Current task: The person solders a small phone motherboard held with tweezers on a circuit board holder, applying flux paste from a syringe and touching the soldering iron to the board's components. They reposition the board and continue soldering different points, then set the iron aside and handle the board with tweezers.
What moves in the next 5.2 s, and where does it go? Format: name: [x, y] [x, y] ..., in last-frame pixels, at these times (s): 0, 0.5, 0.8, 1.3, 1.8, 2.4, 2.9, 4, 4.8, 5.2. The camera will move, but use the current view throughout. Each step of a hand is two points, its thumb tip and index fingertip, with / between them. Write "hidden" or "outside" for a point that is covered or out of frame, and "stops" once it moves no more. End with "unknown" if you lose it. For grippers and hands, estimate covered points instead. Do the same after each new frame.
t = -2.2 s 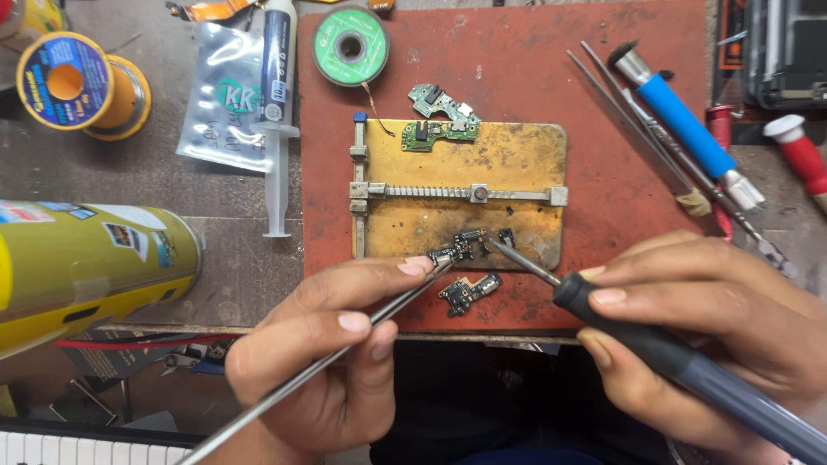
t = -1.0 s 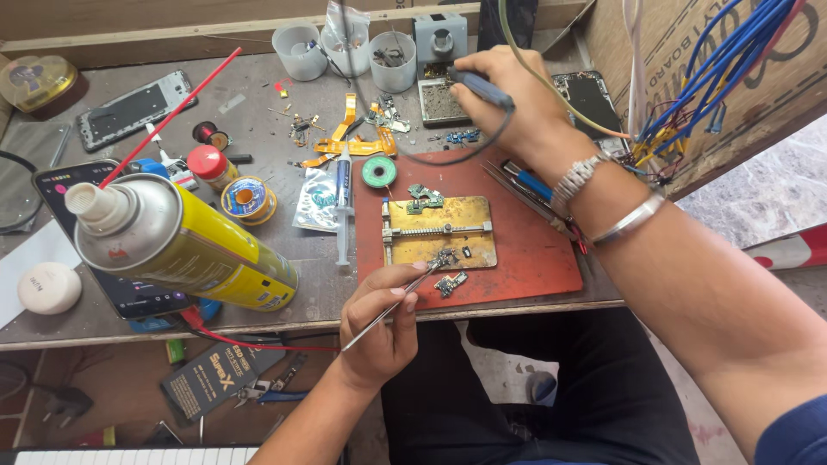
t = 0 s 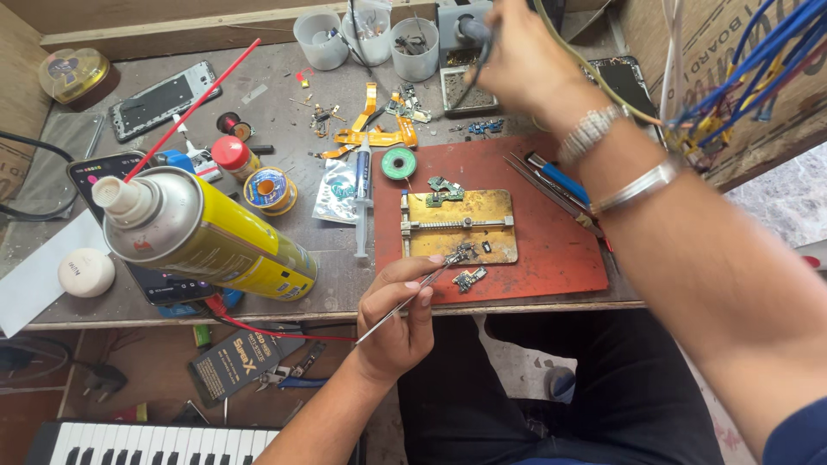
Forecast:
metal tweezers: [402, 304] [409, 305] [409, 304] [404, 304] [400, 315] [406, 325] stops
flux paste syringe: [363, 191] [364, 217] [364, 209] [371, 157] [593, 230] [583, 242] [577, 241] [583, 250] stops
left hand: [429, 285]/[409, 284] [437, 287]/[415, 283] [436, 287]/[415, 283] [431, 285]/[410, 284] [426, 299]/[407, 292] [437, 302]/[420, 298] stops
right hand: [463, 72]/[493, 17] [386, 191]/[356, 192] [369, 192]/[359, 196] [385, 182]/[361, 127] [586, 243]/[737, 188] [581, 258]/[603, 230] [575, 251]/[612, 225] [583, 258]/[642, 229] [582, 259]/[613, 229] [581, 260]/[605, 234]

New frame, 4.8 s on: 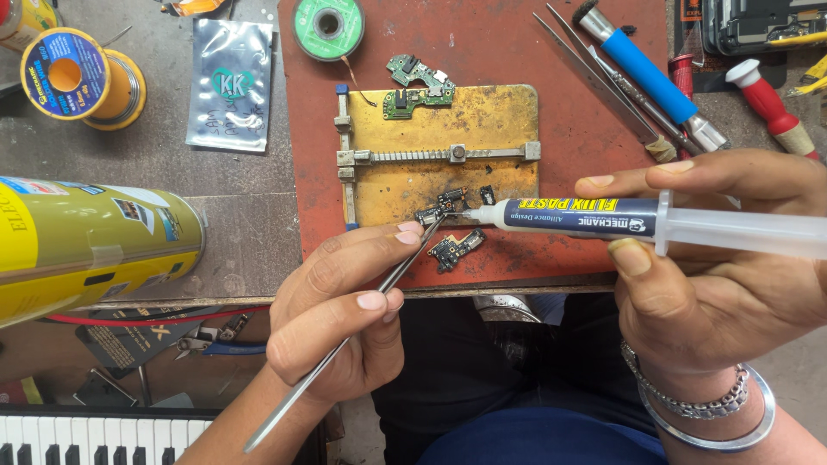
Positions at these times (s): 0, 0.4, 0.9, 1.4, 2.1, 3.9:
metal tweezers: [348, 335] [347, 336] [348, 336] [348, 335] [340, 330] [331, 304]
flux paste syringe: [646, 222] [645, 225] [645, 227] [646, 228] [708, 208] [216, 81]
right hand: [634, 219]/[696, 170] [636, 224]/[682, 178] [636, 225]/[694, 181] [635, 226]/[691, 184] [683, 220]/outside outside

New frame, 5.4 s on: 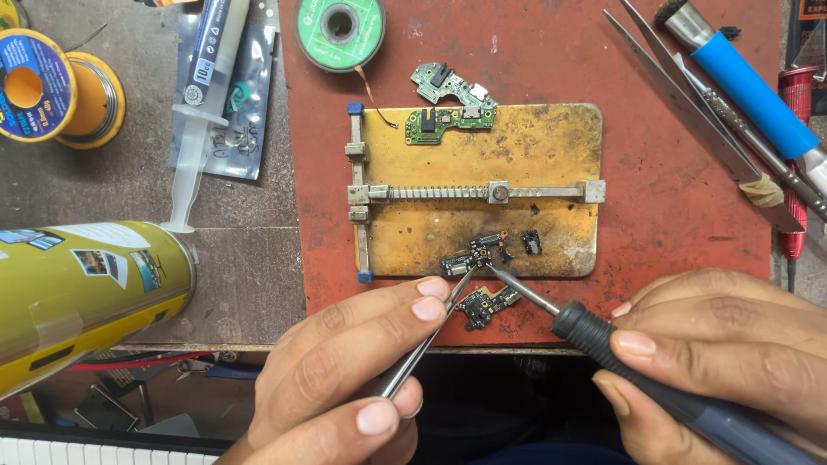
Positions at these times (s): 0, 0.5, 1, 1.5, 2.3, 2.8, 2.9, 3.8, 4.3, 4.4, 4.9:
left hand: [418, 369]/[376, 386] [427, 369]/[374, 392] [419, 362]/[382, 366] [419, 355]/[403, 348] [418, 357]/[403, 340] [424, 360]/[389, 376] [424, 360]/[394, 372] [418, 367]/[393, 360] [421, 368]/[375, 380] [423, 369]/[371, 383] [427, 361]/[387, 373]
right hand: [602, 370]/[629, 330] [593, 373]/[622, 332] [589, 370]/[616, 325] [589, 370]/[608, 321] [587, 375]/[614, 323] stops

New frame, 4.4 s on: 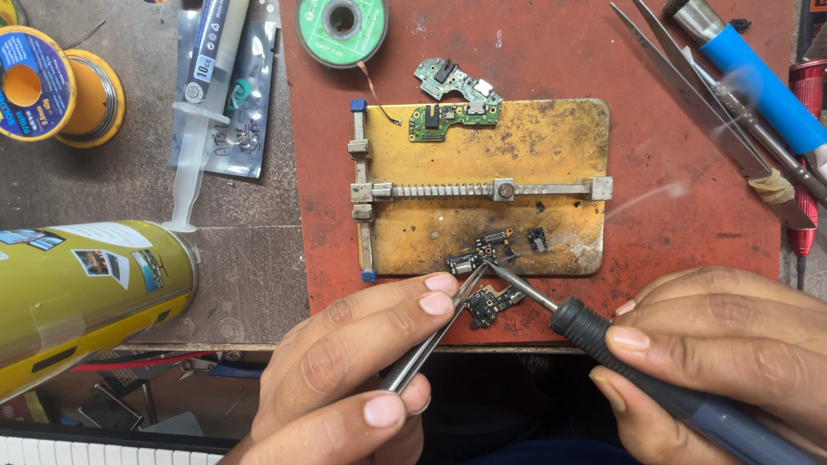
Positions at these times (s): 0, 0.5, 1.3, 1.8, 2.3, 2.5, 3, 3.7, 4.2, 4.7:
left hand: [427, 368]/[376, 383] [431, 361]/[391, 373] [423, 371]/[391, 363] [424, 372]/[365, 378] [424, 370]/[398, 354] [425, 369]/[406, 342] [430, 364]/[412, 346] [430, 375]/[392, 365] [428, 375]/[410, 340] [426, 373]/[412, 330]

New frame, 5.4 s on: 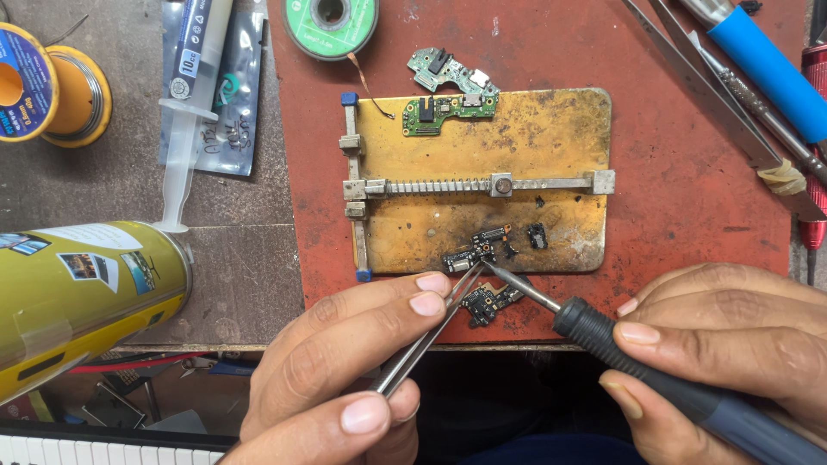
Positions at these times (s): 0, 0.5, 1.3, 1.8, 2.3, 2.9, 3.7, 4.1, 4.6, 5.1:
left hand: [422, 366]/[393, 341] [424, 370]/[360, 380] [418, 372]/[381, 365] [428, 361]/[394, 360] [425, 371]/[407, 329] [423, 372]/[407, 336] [417, 360]/[403, 335] [423, 362]/[378, 372] [420, 363]/[380, 361] [420, 355]/[390, 349]

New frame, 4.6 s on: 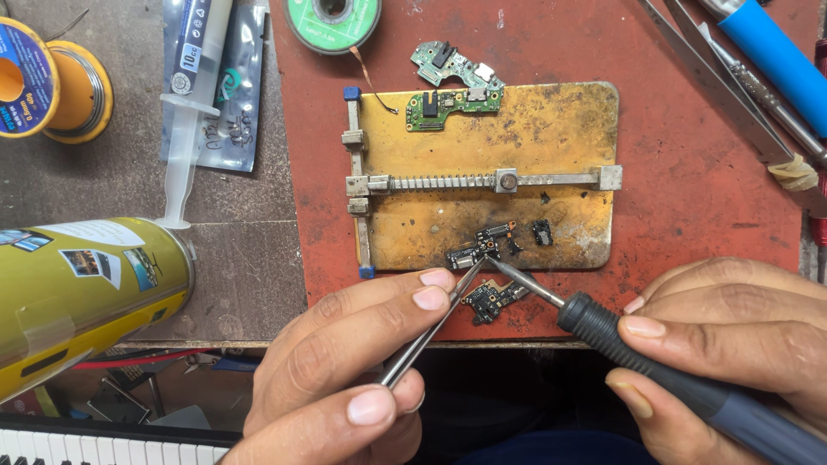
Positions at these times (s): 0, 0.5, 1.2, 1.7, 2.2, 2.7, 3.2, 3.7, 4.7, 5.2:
left hand: [423, 359]/[383, 358] [423, 351]/[393, 346] [426, 354]/[391, 353] [416, 359]/[369, 365] [420, 363]/[384, 355] [420, 363]/[380, 354] [421, 359]/[364, 372] [421, 345]/[394, 340] [428, 355]/[398, 353] [428, 358]/[384, 367]

